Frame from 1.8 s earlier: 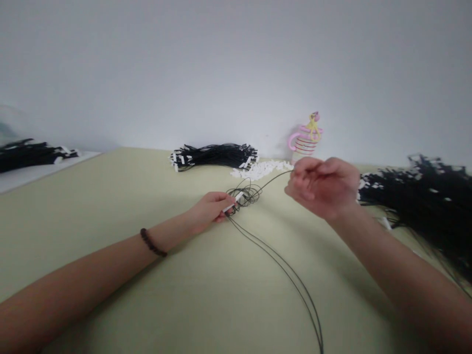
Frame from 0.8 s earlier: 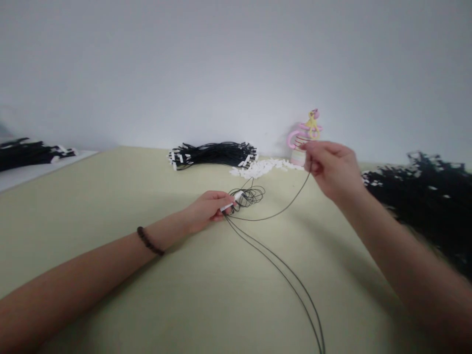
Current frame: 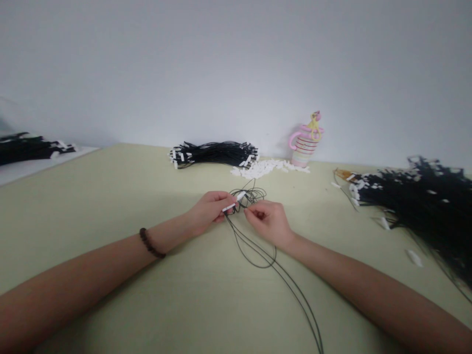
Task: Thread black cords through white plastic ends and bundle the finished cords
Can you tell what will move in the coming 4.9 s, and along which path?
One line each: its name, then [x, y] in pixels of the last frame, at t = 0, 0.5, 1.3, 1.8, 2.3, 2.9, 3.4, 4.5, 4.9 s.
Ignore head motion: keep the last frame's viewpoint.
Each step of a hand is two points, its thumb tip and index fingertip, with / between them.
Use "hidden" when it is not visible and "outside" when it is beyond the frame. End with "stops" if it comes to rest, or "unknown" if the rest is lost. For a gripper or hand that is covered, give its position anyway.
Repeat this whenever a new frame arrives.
black cord set with two white ends: [242, 202] [243, 202] [243, 201] [244, 203] [245, 201] [238, 193] [261, 229] [250, 207] [249, 205]
left hand: [239, 199]/[237, 207] [239, 199]/[237, 207] [240, 200]/[238, 209] [243, 206]/[239, 217] [243, 204]/[239, 214] [229, 185]/[226, 191] [241, 230]/[234, 237] [249, 212]/[242, 218] [245, 207]/[241, 215]
right hand: [249, 212]/[249, 220] [249, 212]/[250, 221] [248, 211]/[250, 222] [246, 215]/[249, 225] [246, 213]/[247, 222] [254, 225]/[250, 232] [264, 204]/[253, 200] [237, 237]/[241, 242] [234, 237]/[237, 243]

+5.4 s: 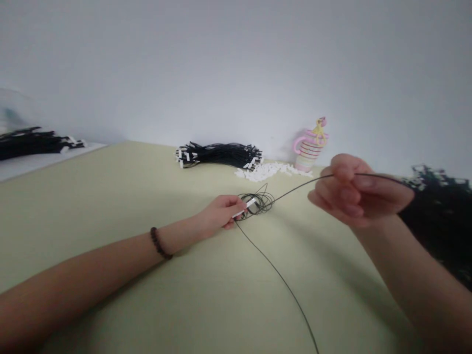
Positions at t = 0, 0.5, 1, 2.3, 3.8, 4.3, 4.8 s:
right hand: [345, 162]/[336, 180] [319, 162]/[309, 170] [253, 219]/[255, 226] [254, 219]/[254, 227] unknown

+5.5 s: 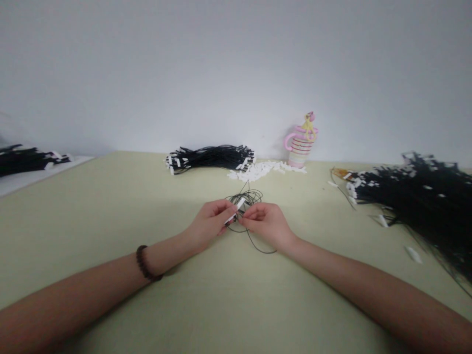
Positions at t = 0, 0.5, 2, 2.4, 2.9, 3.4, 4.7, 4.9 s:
black cord set with two white ends: [243, 207] [242, 206] [240, 205] [242, 206] [242, 207] [243, 206] [241, 196] [263, 265]
left hand: [238, 208]/[236, 217] [237, 207]/[236, 215] [237, 206]/[236, 215] [238, 207]/[237, 216] [240, 209]/[238, 218] [242, 212]/[238, 222] [217, 184]/[219, 193] [227, 267]/[222, 276]
right hand: [241, 220]/[243, 220] [247, 212]/[246, 216] [240, 220]/[241, 224] [244, 219]/[242, 222] [246, 218]/[242, 222] [247, 218]/[242, 220] [244, 226]/[238, 223] [253, 213]/[247, 213]

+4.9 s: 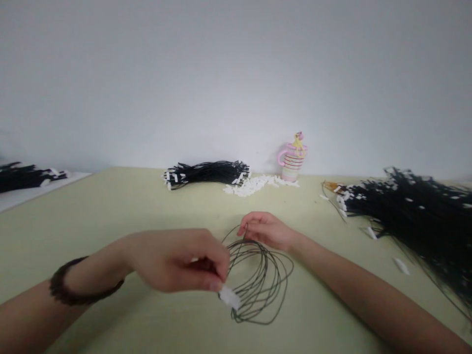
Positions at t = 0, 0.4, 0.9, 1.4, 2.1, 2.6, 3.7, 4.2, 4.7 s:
black cord set with two white ends: [255, 280] [244, 240] [228, 208] [186, 217] [203, 154] hidden hidden hidden hidden
black cord set with one white end: hidden hidden hidden hidden hidden hidden hidden [440, 222] outside
left hand: [220, 283]/[215, 293] [231, 258]/[228, 266] [198, 194]/[200, 194] [139, 183]/[134, 187] [163, 150]/[159, 149] unknown
right hand: [247, 228]/[242, 228] [247, 220]/[243, 210] [235, 255]/[235, 253] [233, 250]/[236, 248] [239, 181]/[237, 159] [329, 214]/[327, 201] [412, 206]/[429, 207] [395, 197]/[401, 198] [445, 152]/[439, 156]

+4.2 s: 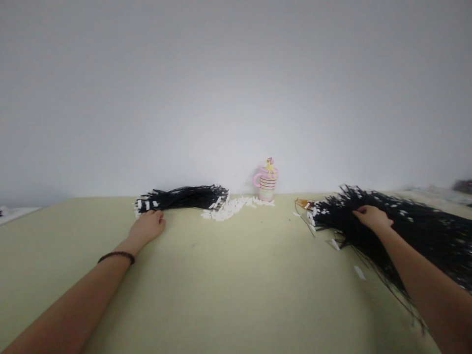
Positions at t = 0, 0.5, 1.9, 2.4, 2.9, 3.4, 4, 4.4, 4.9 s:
black cord set with one white end: [387, 230] [401, 216] hidden hidden hidden [234, 296] [178, 265] [184, 294] [192, 299]
right hand: [353, 211]/[358, 212] [370, 175]/[369, 177] unknown

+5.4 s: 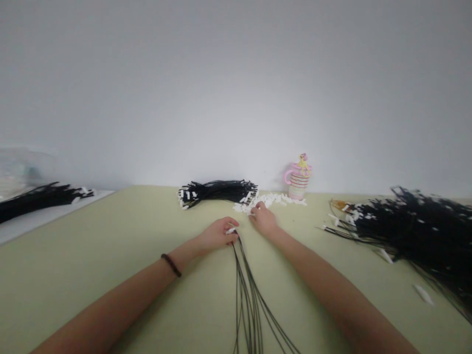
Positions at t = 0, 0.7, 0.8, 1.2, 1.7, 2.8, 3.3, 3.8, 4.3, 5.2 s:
black cord set with one white end: [248, 290] [256, 301] [257, 303] [262, 311] [261, 312] [264, 315] [264, 316] [264, 317] [264, 316] [262, 310]
small white plastic end: [252, 213] [257, 238] [257, 237] [256, 239] [254, 241] [255, 245] [255, 245] [254, 245] [255, 238] [253, 233]
left hand: [239, 236]/[237, 228] [248, 242]/[249, 248] [249, 241]/[250, 248] [253, 239]/[252, 248] [252, 239]/[249, 250] [255, 242]/[250, 253] [254, 244]/[250, 253] [256, 243]/[249, 254] [253, 240]/[251, 250] [249, 235]/[248, 245]
right hand: [251, 216]/[252, 214] [256, 233]/[257, 234] [256, 233]/[260, 234] [258, 235]/[261, 236] [257, 239]/[259, 238] [257, 242]/[258, 242] [257, 242]/[258, 242] [257, 241]/[257, 241] [252, 248]/[251, 256] [270, 248]/[261, 245]

